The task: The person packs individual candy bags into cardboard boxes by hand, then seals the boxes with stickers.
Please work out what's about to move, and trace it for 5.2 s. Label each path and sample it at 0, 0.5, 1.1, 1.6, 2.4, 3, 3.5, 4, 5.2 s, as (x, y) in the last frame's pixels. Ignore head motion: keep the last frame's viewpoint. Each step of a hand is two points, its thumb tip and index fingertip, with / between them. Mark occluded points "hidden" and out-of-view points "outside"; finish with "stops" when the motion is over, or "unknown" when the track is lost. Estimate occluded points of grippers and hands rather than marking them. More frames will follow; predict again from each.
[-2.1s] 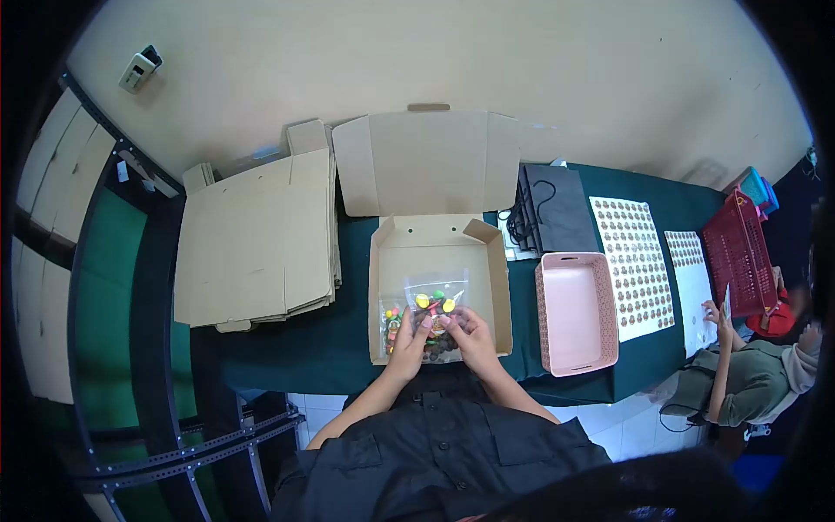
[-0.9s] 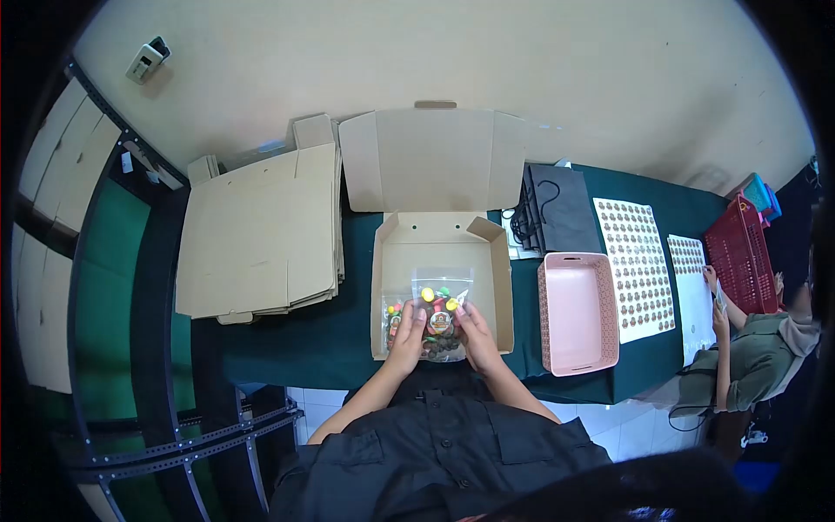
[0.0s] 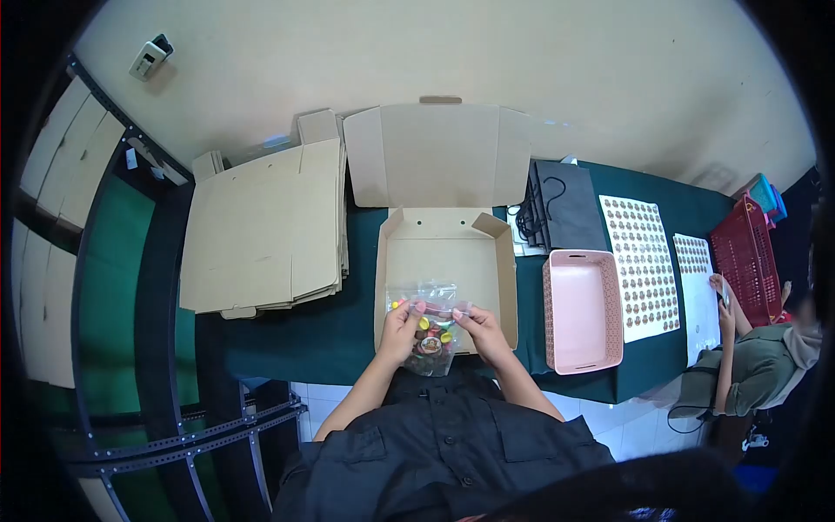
clear zip bag of colorful candies: (432, 338) (443, 310) (455, 314) (461, 330) (470, 350) (450, 314) (452, 315) (447, 330) (449, 291)
left hand: (421, 304)/(434, 310) (448, 321)/(441, 289) (448, 321)/(448, 313) (442, 324)/(447, 315) (449, 329)/(457, 325) (427, 309)/(433, 312) (451, 318)/(444, 300) (426, 310)/(436, 300) (445, 321)/(436, 294)
right hand: (455, 314)/(445, 312) (450, 316)/(446, 293) (449, 313)/(457, 293) (470, 304)/(459, 310) (486, 311)/(471, 316) (477, 305)/(460, 305) (454, 301)/(457, 281) (471, 289)/(449, 290) (465, 306)/(463, 296)

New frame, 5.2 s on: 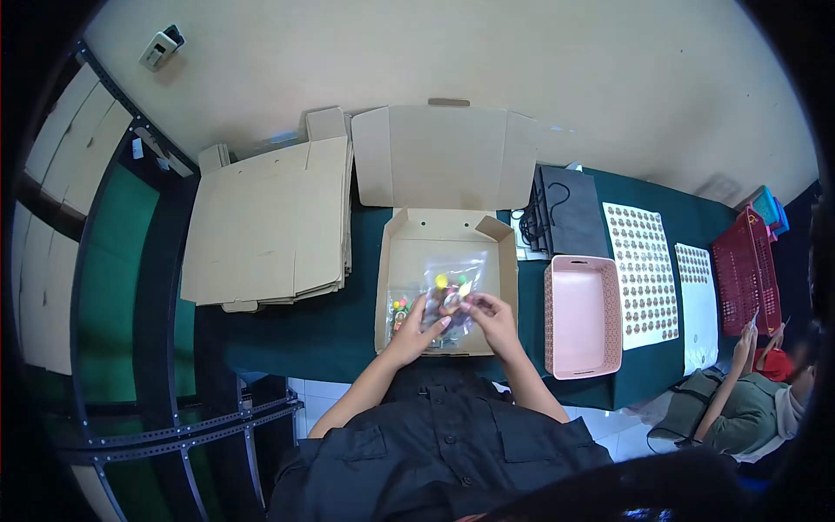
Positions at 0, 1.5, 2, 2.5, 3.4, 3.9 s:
clear zip bag of colorful candies: (451, 292) (457, 318) (460, 322) (462, 323) (458, 320) (455, 320)
left hand: (446, 322)/(439, 294) (421, 337)/(411, 320) (419, 337)/(412, 320) (424, 333)/(420, 317) (436, 336)/(440, 311) (421, 344)/(428, 301)
right hand: (467, 307)/(465, 297) (444, 325)/(445, 305) (460, 326)/(465, 303) (474, 323)/(476, 310) (476, 329)/(480, 332) (455, 346)/(444, 316)

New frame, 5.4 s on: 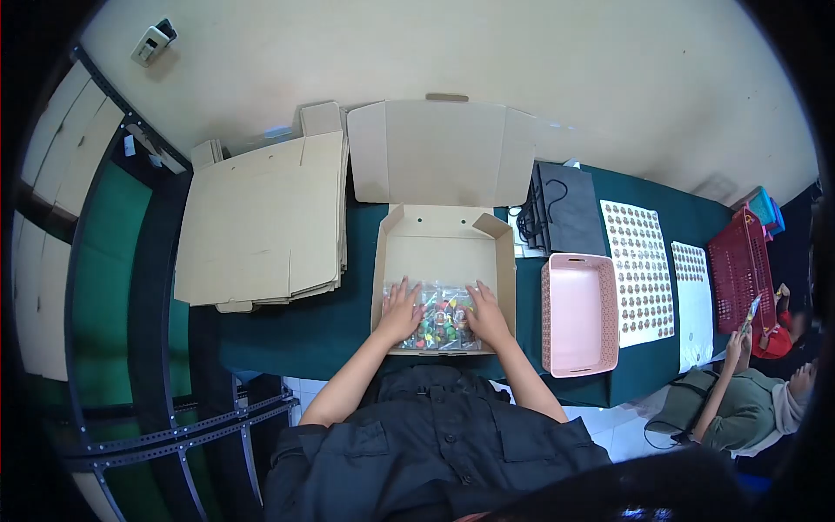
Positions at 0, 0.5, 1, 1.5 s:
left hand: (423, 311)/(419, 286) (427, 297)/(426, 279) (426, 308)/(423, 280) (416, 327)/(416, 305)
right hand: (465, 309)/(470, 286) (455, 298)/(460, 276) (461, 300)/(469, 273) (470, 324)/(474, 308)

